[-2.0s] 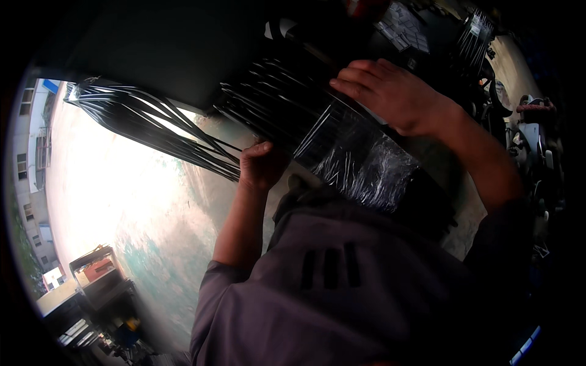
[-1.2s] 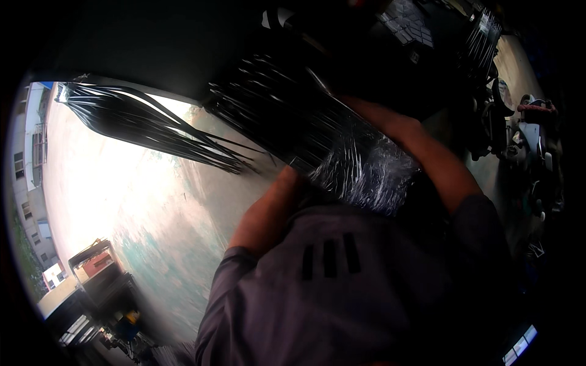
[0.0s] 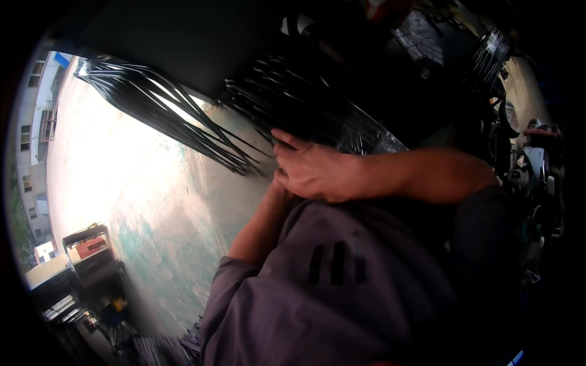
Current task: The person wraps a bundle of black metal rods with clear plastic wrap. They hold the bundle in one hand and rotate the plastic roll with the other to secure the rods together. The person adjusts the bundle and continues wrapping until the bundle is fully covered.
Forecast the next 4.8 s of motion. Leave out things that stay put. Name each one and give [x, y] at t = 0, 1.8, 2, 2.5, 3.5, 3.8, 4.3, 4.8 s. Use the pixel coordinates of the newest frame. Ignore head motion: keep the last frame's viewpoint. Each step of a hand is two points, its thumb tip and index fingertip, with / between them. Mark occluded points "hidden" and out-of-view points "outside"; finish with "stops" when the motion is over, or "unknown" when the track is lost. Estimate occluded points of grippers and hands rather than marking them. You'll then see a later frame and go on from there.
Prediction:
bundle of black metal rods: [337, 130] [337, 130] [337, 130] [337, 130] [337, 130] [337, 130] [337, 130] [351, 142]
roll of clear plastic wrap: hidden [302, 192] [348, 166] [330, 169] [311, 172] [324, 181] [354, 148] [388, 110]
left hand: [302, 139]/[320, 134] [296, 201]/[304, 165] [290, 194]/[298, 165] [335, 135]/[344, 129] [314, 182]/[330, 155] [311, 181]/[324, 156] [297, 144]/[313, 134] [314, 127]/[331, 120]
right hand: [307, 184]/[289, 166] [316, 187]/[271, 164] [369, 176]/[303, 132] [360, 118]/[353, 104] [326, 178]/[301, 154] [334, 181]/[308, 155] [313, 187]/[287, 166] [406, 123]/[368, 83]

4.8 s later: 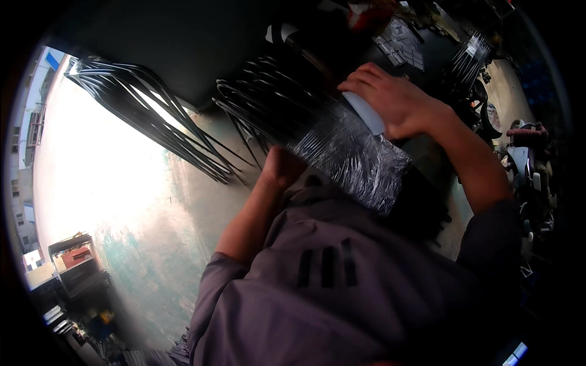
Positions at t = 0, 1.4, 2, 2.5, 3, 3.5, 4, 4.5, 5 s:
bundle of black metal rods: [330, 145] [331, 131] [324, 139] [324, 139] [326, 135] [337, 141] [334, 143] [328, 108] [352, 114]
roll of clear plastic wrap: [365, 112] [313, 162] hidden hidden hidden hidden hidden [317, 172] [325, 178]
left hand: [293, 132]/[310, 125] [319, 166]/[330, 139] [293, 186]/[303, 157] [286, 174]/[300, 160] [255, 137]/[264, 131] [283, 149]/[293, 137] [335, 132]/[340, 112] [315, 189]/[319, 153] [306, 192]/[314, 160]
right hand: [383, 123]/[345, 86] [350, 176]/[342, 118] [306, 193]/[271, 175] [314, 197]/[279, 182] [317, 195]/[275, 188] [363, 125]/[341, 100] [349, 119]/[334, 108] [341, 168]/[297, 147] [345, 176]/[300, 171]

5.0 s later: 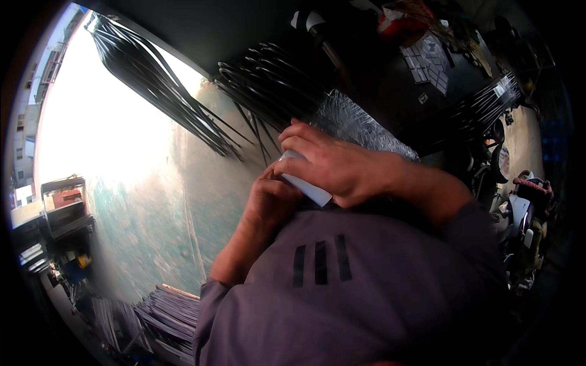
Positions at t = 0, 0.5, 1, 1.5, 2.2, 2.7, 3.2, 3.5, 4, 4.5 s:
bundle of black metal rods: [337, 124] [337, 124] [337, 124] [337, 110] [338, 122] [336, 128] [344, 131] [332, 122] [346, 135] [343, 134]
roll of clear plastic wrap: [305, 181] [381, 103] [351, 130] [323, 155] [319, 180] [319, 170] [318, 159] [318, 151] [385, 94] [381, 101]
left hand: [283, 190]/[300, 159] [303, 154]/[320, 125] [341, 112]/[356, 110] [321, 157]/[336, 127] [305, 187]/[320, 152] [289, 155]/[304, 136] [275, 116]/[288, 97] [274, 102]/[294, 91] [322, 98]/[347, 99] [318, 99]/[340, 91]
right hand: [325, 184]/[278, 170] [394, 107]/[359, 80] [355, 112]/[344, 98] [335, 162]/[301, 132] [338, 178]/[298, 148] [320, 183]/[290, 159] [313, 183]/[294, 150] [346, 171]/[328, 138] [374, 112]/[380, 71] [369, 105]/[376, 79]

